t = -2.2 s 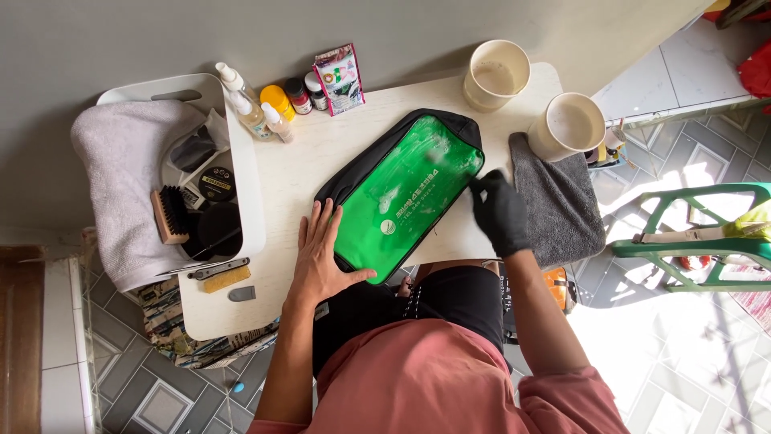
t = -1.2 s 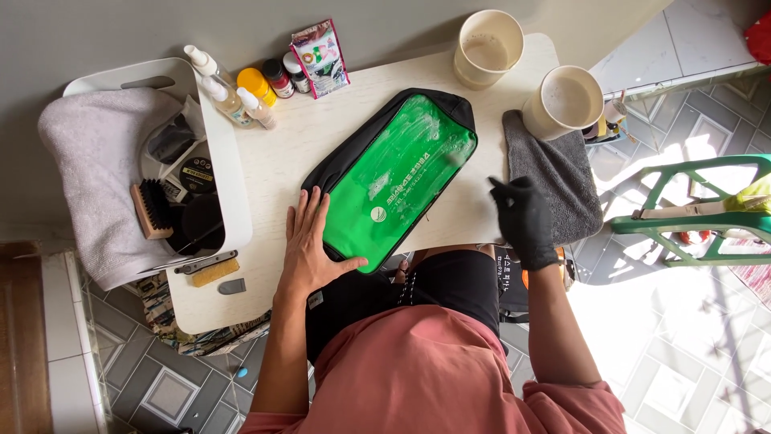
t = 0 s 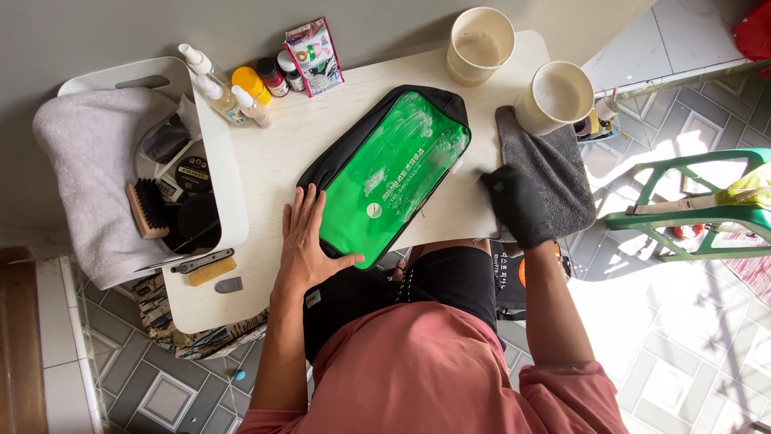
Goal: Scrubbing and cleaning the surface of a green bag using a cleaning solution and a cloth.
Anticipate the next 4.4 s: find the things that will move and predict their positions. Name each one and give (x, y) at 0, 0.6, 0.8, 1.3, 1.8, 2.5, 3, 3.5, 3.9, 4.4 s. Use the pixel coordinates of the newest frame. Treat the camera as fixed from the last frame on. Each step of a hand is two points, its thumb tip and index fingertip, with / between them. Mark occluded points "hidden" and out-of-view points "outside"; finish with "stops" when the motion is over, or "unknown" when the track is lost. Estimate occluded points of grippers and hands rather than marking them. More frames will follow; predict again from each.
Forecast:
white toothbrush: (464, 166) (424, 160) (426, 149) (437, 117) (399, 132) (379, 180) (416, 161) (564, 103) (553, 113) (553, 113)
right hand: (483, 182)/(477, 177) (448, 174)/(439, 172) (446, 169)/(437, 164) (446, 130)/(449, 129) (418, 145)/(412, 144) (398, 189)/(390, 187) (429, 170)/(424, 168) (572, 116)/(598, 85) (613, 221)/(616, 225) (561, 240)/(539, 228)

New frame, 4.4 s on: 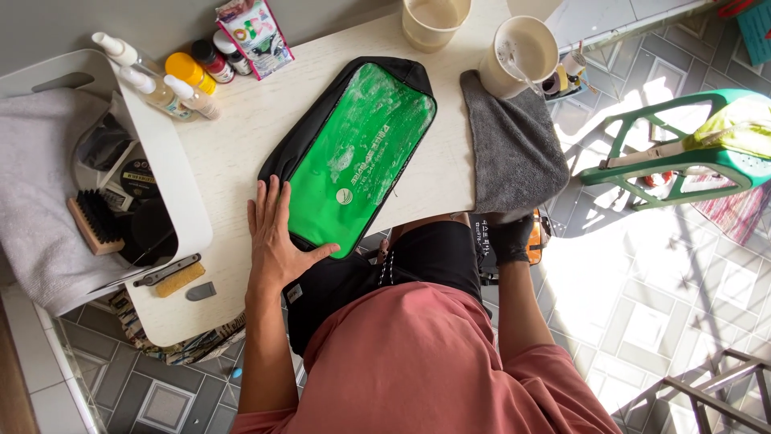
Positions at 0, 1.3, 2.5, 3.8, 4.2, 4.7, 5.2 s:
green and black zip bag: (353, 158) (373, 161) (371, 162) (372, 159) (365, 139) (365, 159) (371, 136)
white toothbrush: (520, 71) (520, 71) (531, 42) (503, 23) stops
dark gray cloth: (516, 149) (489, 147) (477, 152) (482, 144) (400, 178) (452, 120) (389, 189)
cream plastic cup: (519, 57) (519, 57) (520, 21) (499, 5) stops
left hand: (338, 249)/(288, 183) (362, 250)/(312, 183) (359, 249)/(309, 182) (362, 249)/(310, 183) (359, 249)/(306, 180) (360, 250)/(308, 183) (348, 244)/(307, 184)
right hand: (538, 203)/(515, 193) (441, 190)/(452, 175) (509, 73)/(535, 58) (512, 162)/(514, 140) (339, 237)/(324, 211) (395, 122)/(383, 93) (338, 218)/(333, 186)

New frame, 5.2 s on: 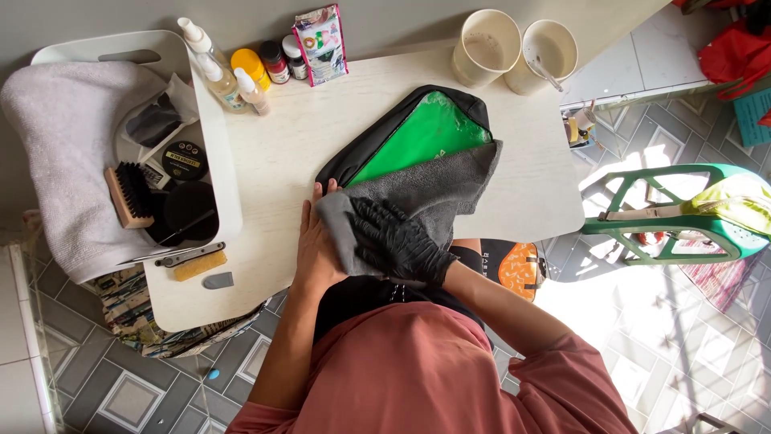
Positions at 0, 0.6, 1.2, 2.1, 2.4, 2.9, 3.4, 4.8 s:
green and black zip bag: (407, 154) (392, 177) (407, 176) (401, 177) (403, 174) (408, 174) (406, 173) (396, 177)
dark gray cloth: (410, 207) (455, 149) (507, 190) (471, 153) (496, 169) (495, 208) (496, 177) (452, 149)
left hand: (368, 254)/(340, 190) (382, 259)/(340, 188) stops
right hand: (363, 227)/(364, 195) (410, 145)/(423, 99) (531, 167)/(532, 159) (425, 140)/(429, 106) (459, 158)/(461, 133) (441, 209)/(441, 189) (429, 168)/(433, 137) (396, 174)/(396, 143)

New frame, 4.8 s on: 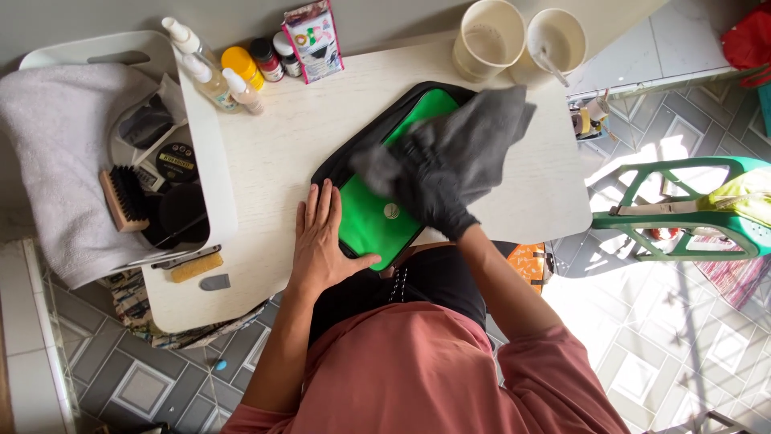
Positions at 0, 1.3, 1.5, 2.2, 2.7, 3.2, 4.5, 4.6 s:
dark gray cloth: (455, 147) (561, 239) (552, 192) (474, 169) (490, 218) (551, 207) (554, 192) (554, 192)
right hand: (395, 175)/(395, 143) (512, 263)/(501, 231) (491, 246)/(487, 201) (420, 188)/(410, 167) (546, 230)/(568, 211) (569, 194)/(573, 186) (439, 176)/(456, 138) (443, 171)/(467, 133)

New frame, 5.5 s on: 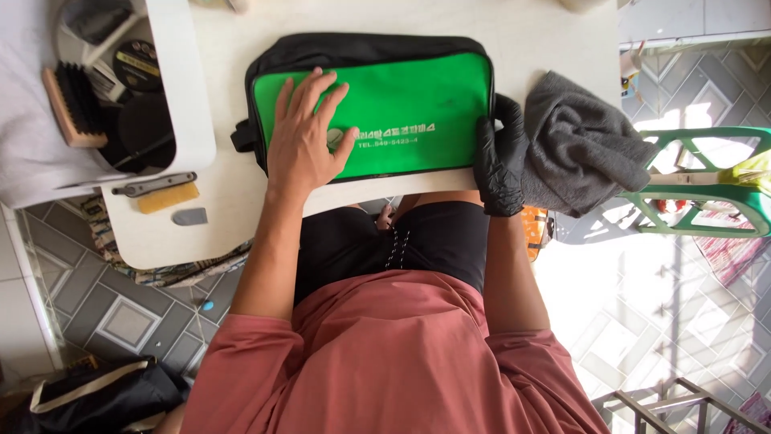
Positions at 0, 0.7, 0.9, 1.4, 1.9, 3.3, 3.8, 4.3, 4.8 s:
green and black zip bag: (371, 111) (376, 114) (373, 110) (361, 117) (323, 144) (362, 140) (333, 122) (381, 121) (380, 125)
left hand: (355, 126)/(346, 86) (453, 139)/(446, 99) (446, 140)/(439, 122) (406, 160)/(383, 106) (381, 164)/(348, 110) outside (457, 152)/(508, 122) (337, 94)/(339, 75) (320, 81)/(323, 61)
right hand: (486, 115)/(487, 100) (484, 119)/(494, 93) (484, 120)/(493, 96) (480, 112)/(497, 94) (477, 131)/(492, 99) (495, 130)/(506, 105) (492, 133)/(499, 110) (538, 85)/(571, 41) outside

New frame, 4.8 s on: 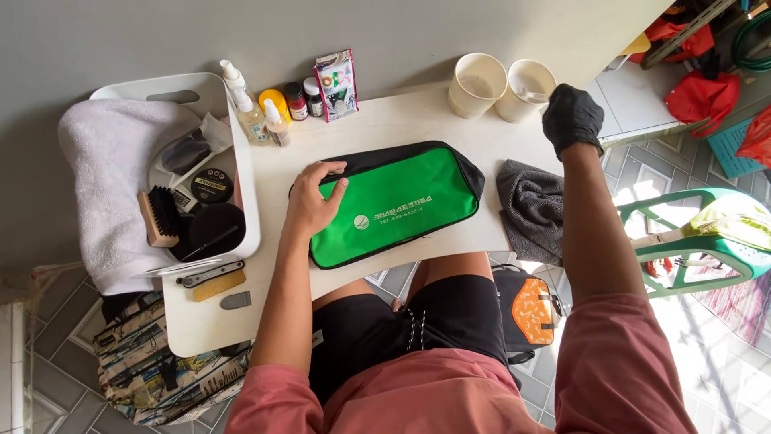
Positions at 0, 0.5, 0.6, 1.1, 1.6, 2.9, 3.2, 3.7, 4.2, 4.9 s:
white toothbrush: (537, 96) (553, 80) (533, 73) (485, 89) (486, 149) (452, 182) (453, 177) (451, 179) (453, 182) (424, 198)
left hand: (344, 178)/(345, 165) (343, 178)/(346, 166) (344, 177)/(346, 165) (345, 178)/(347, 166) (343, 191)/(338, 181) stops
right hand: (553, 103)/(553, 105) (568, 95)/(566, 96) (552, 88)/(545, 86) (500, 91)/(493, 101) (508, 173)/(499, 157) (463, 206)/(457, 196) (469, 204)/(461, 189) (463, 206)/(460, 197) (464, 207)/(459, 198) (458, 211)/(450, 200)

